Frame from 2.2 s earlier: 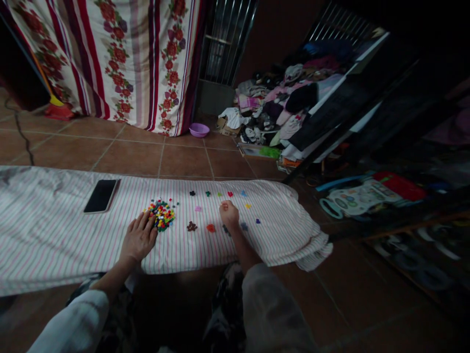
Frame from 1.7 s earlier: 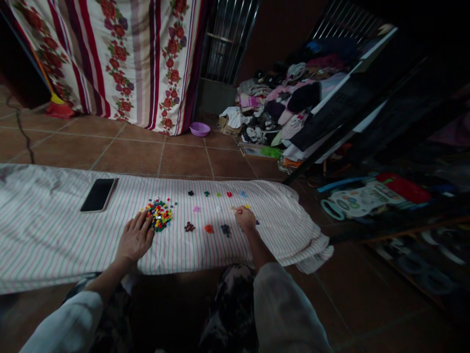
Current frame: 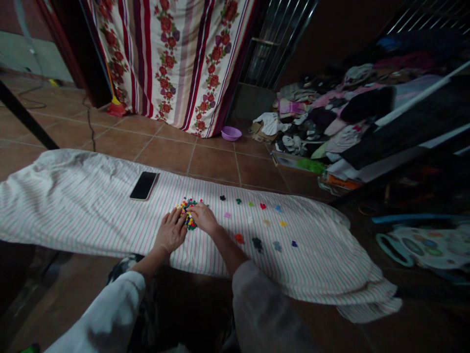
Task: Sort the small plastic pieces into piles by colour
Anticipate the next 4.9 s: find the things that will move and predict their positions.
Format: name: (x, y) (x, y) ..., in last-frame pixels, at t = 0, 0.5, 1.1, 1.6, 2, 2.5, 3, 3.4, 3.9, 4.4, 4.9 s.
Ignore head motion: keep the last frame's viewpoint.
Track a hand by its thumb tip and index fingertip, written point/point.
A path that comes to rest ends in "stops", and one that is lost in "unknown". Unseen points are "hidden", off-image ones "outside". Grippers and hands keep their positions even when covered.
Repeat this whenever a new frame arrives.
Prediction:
right hand: (193, 212)/(188, 211) (188, 208)/(187, 209) (189, 210)/(187, 208) (189, 207)/(187, 207) (199, 207)/(199, 206) (234, 211)/(230, 209) (234, 215)/(228, 212) (214, 213)/(208, 211) (204, 220)/(199, 213) (203, 216)/(196, 214) (197, 217)/(192, 217)

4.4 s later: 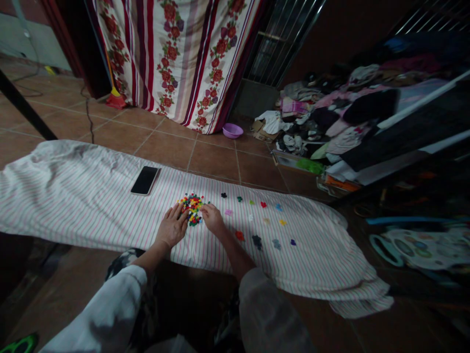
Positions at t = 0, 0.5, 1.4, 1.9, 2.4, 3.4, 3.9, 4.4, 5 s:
right hand: (204, 213)/(197, 210) (198, 213)/(194, 213) (198, 210)/(195, 212) (198, 209)/(196, 212) (197, 212)/(193, 212) (200, 209)/(197, 208) (235, 203)/(230, 200) (253, 206)/(249, 203) (258, 208)/(252, 205)

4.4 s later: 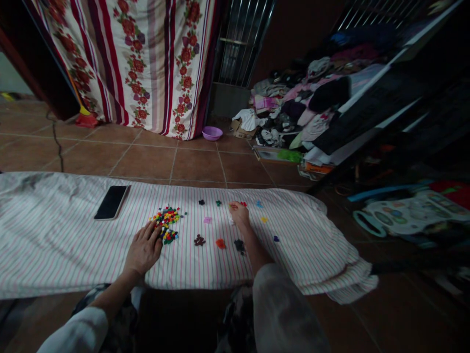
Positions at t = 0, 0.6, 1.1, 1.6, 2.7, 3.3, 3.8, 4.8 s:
right hand: (231, 208)/(227, 206) (237, 209)/(232, 206) (236, 208)/(232, 205) (232, 208)/(228, 204) (180, 234)/(175, 232) (172, 227)/(172, 227) (178, 226)/(179, 224) (185, 216)/(184, 213)

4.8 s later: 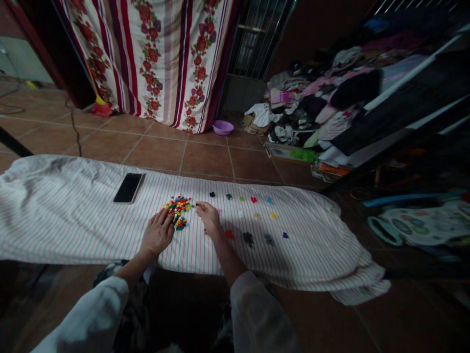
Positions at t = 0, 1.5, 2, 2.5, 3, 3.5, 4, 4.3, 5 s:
right hand: (197, 206)/(196, 204) (218, 197)/(214, 193) (213, 199)/(208, 196) (188, 227)/(184, 224) (187, 226)/(184, 223) (186, 224)/(184, 220) (187, 226)/(184, 222) (186, 226)/(183, 223) (183, 224)/(180, 221)

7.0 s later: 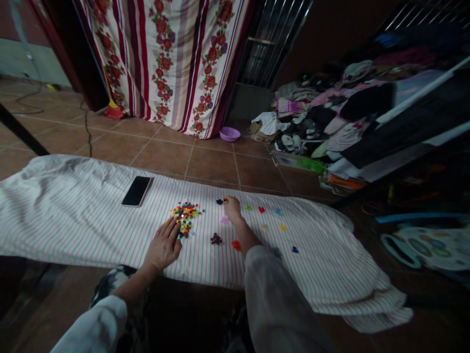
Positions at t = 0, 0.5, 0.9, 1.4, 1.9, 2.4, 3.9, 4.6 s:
pile of mixed-colour plastic pieces: (185, 217) (185, 217) (185, 217) (185, 217) (184, 222) (182, 226) (177, 218) (176, 221)
left hand: (177, 240)/(182, 223) (176, 240)/(181, 223) (175, 236)/(176, 219) (175, 228)/(172, 213) (184, 209)/(187, 198) (173, 221)/(181, 209) (166, 207)/(168, 202) (176, 212)/(180, 208)
right hand: (227, 202)/(221, 199) (215, 204)/(209, 200) (200, 214)/(192, 209) (202, 204)/(197, 202) (193, 206)/(190, 198) (187, 210)/(182, 206) (193, 217)/(186, 209) (190, 215)/(185, 205)

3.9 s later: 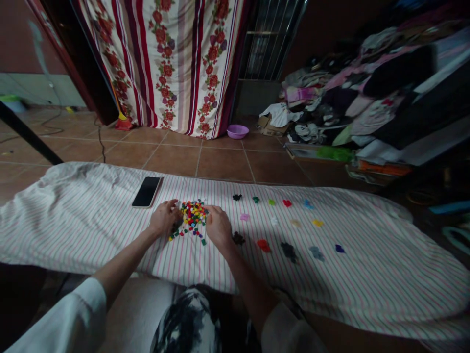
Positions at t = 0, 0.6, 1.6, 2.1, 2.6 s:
left hand: (178, 207)/(180, 202) (190, 211)/(193, 208) (197, 232)/(193, 213) (191, 208)/(192, 200) (206, 218)/(210, 216)

